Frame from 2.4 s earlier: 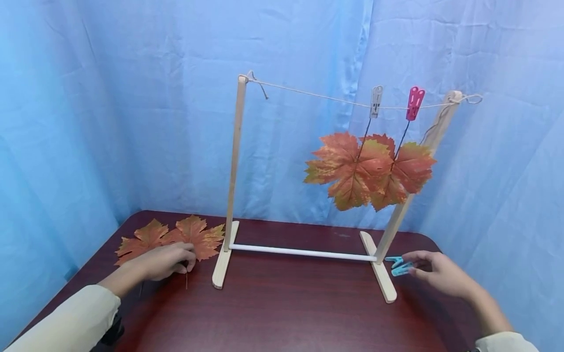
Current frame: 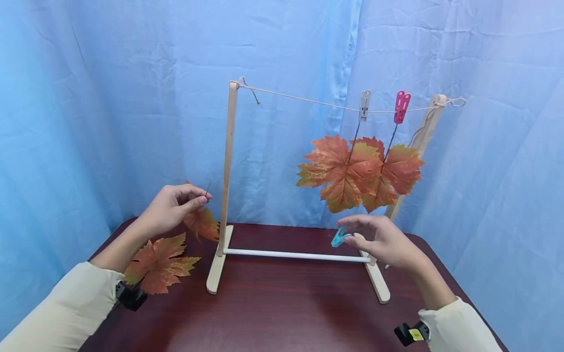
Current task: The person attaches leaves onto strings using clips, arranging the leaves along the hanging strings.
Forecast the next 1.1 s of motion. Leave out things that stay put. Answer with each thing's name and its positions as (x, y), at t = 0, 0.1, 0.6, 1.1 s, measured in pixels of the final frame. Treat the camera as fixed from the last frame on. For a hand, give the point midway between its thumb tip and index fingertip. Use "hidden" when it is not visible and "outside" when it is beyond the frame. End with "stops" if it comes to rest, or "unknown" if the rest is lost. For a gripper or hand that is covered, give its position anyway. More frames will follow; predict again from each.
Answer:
orange maple leaf: (202, 222) (202, 222) (220, 230) (240, 230)
turquoise clothespin: (339, 237) (337, 235) (328, 212) (330, 177)
left hand: (215, 200) (216, 198) (232, 196) (254, 191)
right hand: (345, 232) (343, 230) (333, 208) (337, 173)

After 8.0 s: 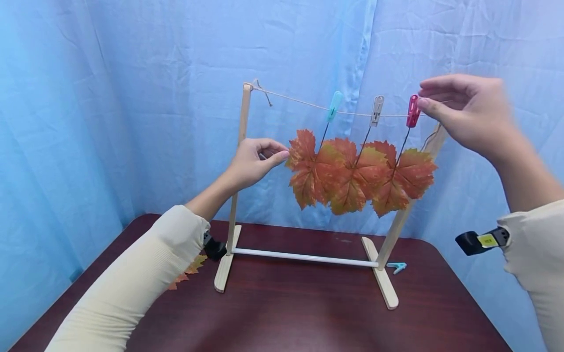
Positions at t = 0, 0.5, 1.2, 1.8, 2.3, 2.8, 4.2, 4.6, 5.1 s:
orange maple leaf: (189, 269) (189, 269) (189, 269) (189, 269) (189, 269) (177, 260) (190, 249) stops
left hand: (293, 155) (273, 176) (237, 199) (201, 239) (170, 266) (157, 283) (191, 283) (198, 282) (202, 283)
right hand: (421, 98) (458, 122) (446, 189) (420, 232) (405, 254) (394, 265) stops

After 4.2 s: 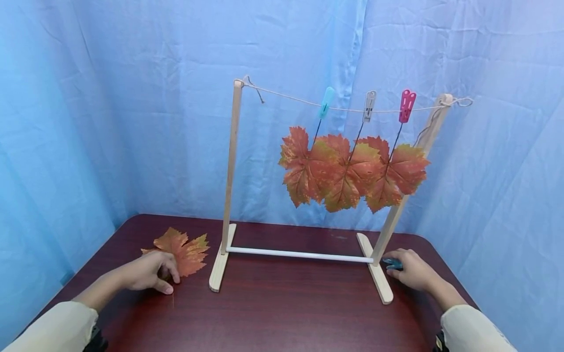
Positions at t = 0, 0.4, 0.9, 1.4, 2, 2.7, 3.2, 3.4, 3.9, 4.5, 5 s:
orange maple leaf: (179, 251) (178, 249) (182, 249) (179, 249) (180, 244) (174, 249) (164, 273) (170, 274) (193, 274) (223, 267) (248, 247)
blue clothespin: (392, 263) (392, 262) (391, 264) (391, 266) (394, 264) (382, 265) (364, 263) (357, 260) (337, 252) (322, 238) (313, 228)
left hand: (185, 284) (192, 283) (196, 285) (196, 282) (199, 267) (199, 255) (207, 249) (214, 247) (232, 242) (256, 230) (275, 205)
right hand: (386, 264) (386, 263) (387, 263) (387, 263) (390, 263) (380, 263) (363, 263) (355, 260) (335, 249) (321, 238) (313, 229)

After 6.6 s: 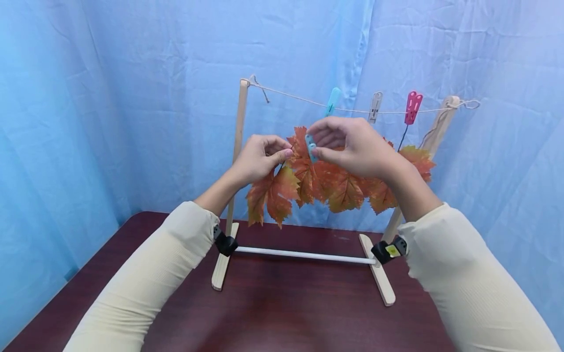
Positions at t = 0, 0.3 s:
blue clothespin: (311, 147) (312, 125)
right hand: (315, 147) (317, 123)

